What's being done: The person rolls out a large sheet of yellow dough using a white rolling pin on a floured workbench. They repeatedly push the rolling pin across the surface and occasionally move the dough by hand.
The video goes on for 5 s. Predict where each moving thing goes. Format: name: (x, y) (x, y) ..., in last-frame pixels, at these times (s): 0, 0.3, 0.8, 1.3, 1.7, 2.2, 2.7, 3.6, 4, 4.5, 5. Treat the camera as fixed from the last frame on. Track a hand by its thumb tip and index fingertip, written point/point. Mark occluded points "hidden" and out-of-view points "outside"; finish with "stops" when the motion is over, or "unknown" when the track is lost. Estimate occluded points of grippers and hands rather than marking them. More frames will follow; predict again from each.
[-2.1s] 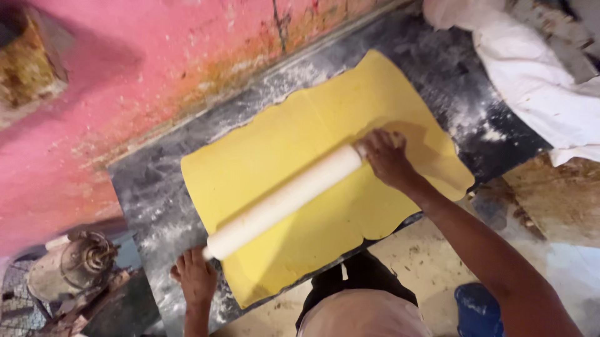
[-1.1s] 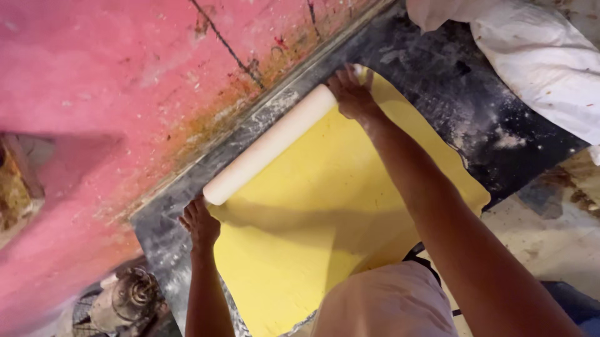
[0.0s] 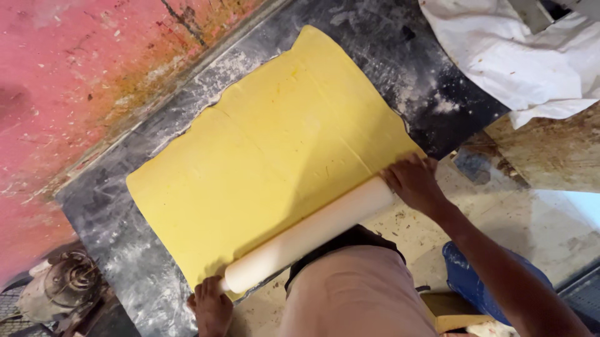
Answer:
white rolling pin: (308, 234) (316, 212) (240, 97) (227, 79) (254, 115) (254, 115) (267, 149) (266, 189) (310, 225) (270, 117) (235, 59)
left hand: (219, 295)/(220, 278) (223, 277)/(223, 260) (172, 176)/(165, 159) (182, 179)/(161, 162) (258, 216)/(245, 199) (188, 201)/(165, 183) (188, 220)/(184, 206) (196, 263)/(193, 251) (226, 296)/(226, 280) (190, 204)/(186, 188) (167, 168)/(158, 150)
right hand: (386, 175)/(392, 176) (391, 156)/(396, 158) (296, 27)/(303, 27) (304, 40)/(303, 11) (340, 135)/(351, 103) (327, 106)/(331, 79) (339, 78)/(342, 79) (325, 108)/(337, 115) (377, 153)/(391, 165) (327, 57)/(335, 64) (278, 5)/(282, 4)

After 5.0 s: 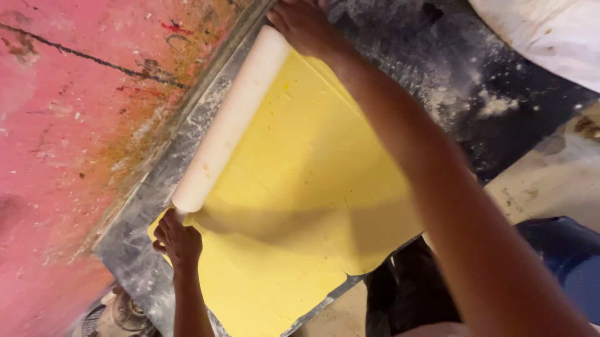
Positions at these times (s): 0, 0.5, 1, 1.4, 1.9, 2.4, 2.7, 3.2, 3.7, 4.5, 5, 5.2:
white rolling pin: (232, 119) (284, 174) (276, 132) (242, 110) (280, 226) (280, 226) (280, 226) (280, 226) (272, 169) (379, 314) outside outside
yellow dough sheet: (295, 192) (295, 192) (295, 192) (295, 192) (277, 204) (290, 220) (304, 221) (300, 204) (295, 206) stops
left hand: (188, 233)/(175, 216) (223, 264)/(215, 250) (211, 234)/(199, 221) (194, 217)/(173, 197) (295, 266)/(281, 260) (313, 321)/(290, 297) (305, 336)/(279, 317) (260, 285)/(230, 283) (215, 253)/(206, 241) (278, 336)/(276, 322) outside outside/(271, 336)
right hand: (275, 25)/(280, 21) (349, 59)/(354, 55) unknown

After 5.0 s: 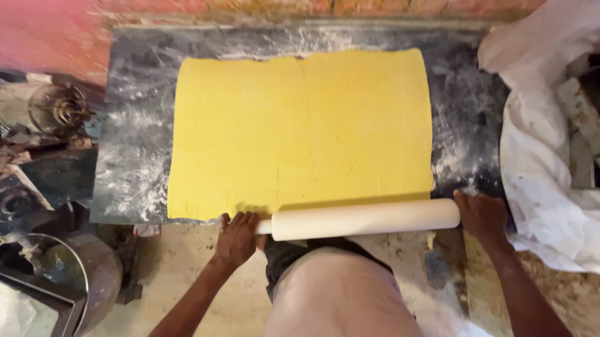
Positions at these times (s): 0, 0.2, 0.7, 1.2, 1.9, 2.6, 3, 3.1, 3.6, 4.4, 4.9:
white rolling pin: (366, 219) (347, 189) (332, 218) (311, 217) (321, 28) (282, 187) (271, 167) (272, 129) (272, 19) (245, 177) (240, 230)
left hand: (251, 231)/(255, 216) (223, 198)/(234, 186) (210, 220)/(222, 209) (205, 223)/(211, 210) (230, 35)/(229, 10) (184, 191)/(188, 174) (176, 184)/(179, 169) (181, 151)/(181, 133) (185, 39)/(184, 16) (145, 186)/(150, 171) (131, 242)/(141, 228)
right hand: (456, 192)/(466, 206) (443, 171)/(449, 186) (427, 192)/(435, 205) (414, 193)/(423, 206) (427, 46)/(428, 42) (390, 177)/(393, 173) (373, 148)/(378, 154) (375, 115)/(379, 123) (375, 31)/(378, 26) (359, 164)/(365, 169) (342, 201)/(354, 216)

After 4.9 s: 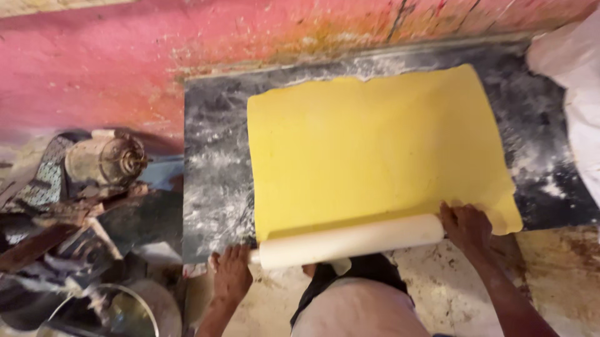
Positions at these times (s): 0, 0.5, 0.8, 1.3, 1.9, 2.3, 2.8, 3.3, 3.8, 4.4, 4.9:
white rolling pin: (352, 242) (331, 116) (316, 80) (319, 158) (324, 195) (321, 211) (321, 211) (320, 220) (433, 203) (452, 79) (444, 70)
yellow dough sheet: (375, 157) (375, 157) (375, 157) (375, 157) (375, 157) (376, 130) (346, 154) stops
left hand: (239, 265)/(245, 250) (238, 141)/(234, 126) (227, 97)/(223, 81) (219, 176)/(218, 161) (285, 243)/(268, 222) (302, 260)/(280, 231) (267, 242)/(260, 222) (218, 240)/(220, 223) (313, 226)/(321, 210) (350, 89)/(355, 74) (338, 76)/(345, 53)
right hand: (440, 205)/(451, 219) (413, 102)/(417, 106) (398, 77)/(400, 77) (405, 143)/(409, 143) (400, 163)/(405, 155) (308, 151)/(317, 116) (363, 165)/(364, 149) (413, 193)/(419, 197) (516, 179)/(520, 189) (534, 89)/(535, 93) (521, 93)/(523, 94)

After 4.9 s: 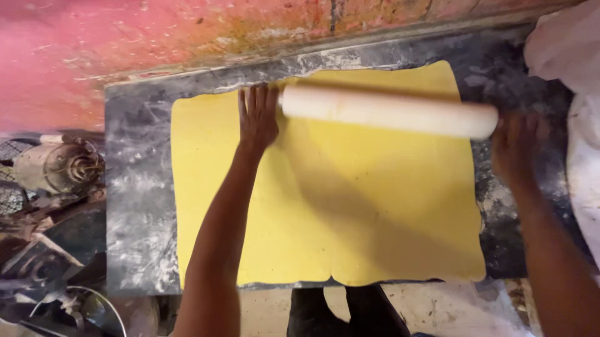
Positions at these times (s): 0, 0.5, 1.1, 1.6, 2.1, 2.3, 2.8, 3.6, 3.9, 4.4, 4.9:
white rolling pin: (389, 111) (363, 265) (341, 107) (352, 106) (409, 186) (416, 180) (379, 42) (397, 121) (397, 121) (399, 121) (400, 171)
yellow dough sheet: (326, 178) (326, 178) (326, 178) (326, 178) (326, 178) (326, 178) (326, 178) (323, 184) (319, 192) (324, 174) (324, 174)
left hand: (268, 115)/(271, 88) (241, 253)/(249, 234) (226, 140)/(229, 123) (235, 156)/(232, 125) (272, 215)/(278, 198) (278, 210)/(279, 196) (256, 82)/(257, 65) (343, 231)/(333, 200) (324, 239)/(309, 210) (286, 174)/(271, 145) (283, 194)/(286, 178)
right hand: (501, 128)/(503, 128) (472, 282)/(472, 256) (442, 94)/(444, 78) (459, 101)/(463, 70) (526, 179)/(528, 156) (523, 172)/(524, 146) (477, 31)/(482, 12) (451, 196)/(486, 168) (448, 214)/(478, 191) (519, 127)/(534, 105) (533, 141)/(535, 151)

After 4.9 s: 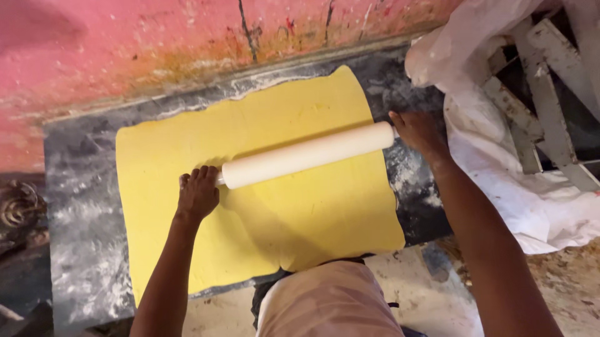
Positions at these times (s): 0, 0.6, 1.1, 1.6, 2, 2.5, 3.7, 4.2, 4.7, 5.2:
white rolling pin: (308, 155) (327, 243) (296, 217) (286, 251) (271, 270) (246, 254) (239, 94) (236, 237) (222, 195) (210, 96)
left hand: (212, 189)/(213, 175) (217, 271)/(222, 254) (190, 251)/(196, 236) (173, 284)/(182, 266) (164, 308)/(173, 287) (138, 295)/(145, 277) unknown
right hand: (391, 114)/(398, 123) (417, 201)/(430, 217) (384, 183)/(398, 196) (372, 206)/(387, 217) (355, 222)/(368, 232) (326, 207)/(340, 217) (310, 69)/(314, 69) (316, 186)/(326, 190) (305, 145)/(316, 155) (278, 72)/(285, 68)

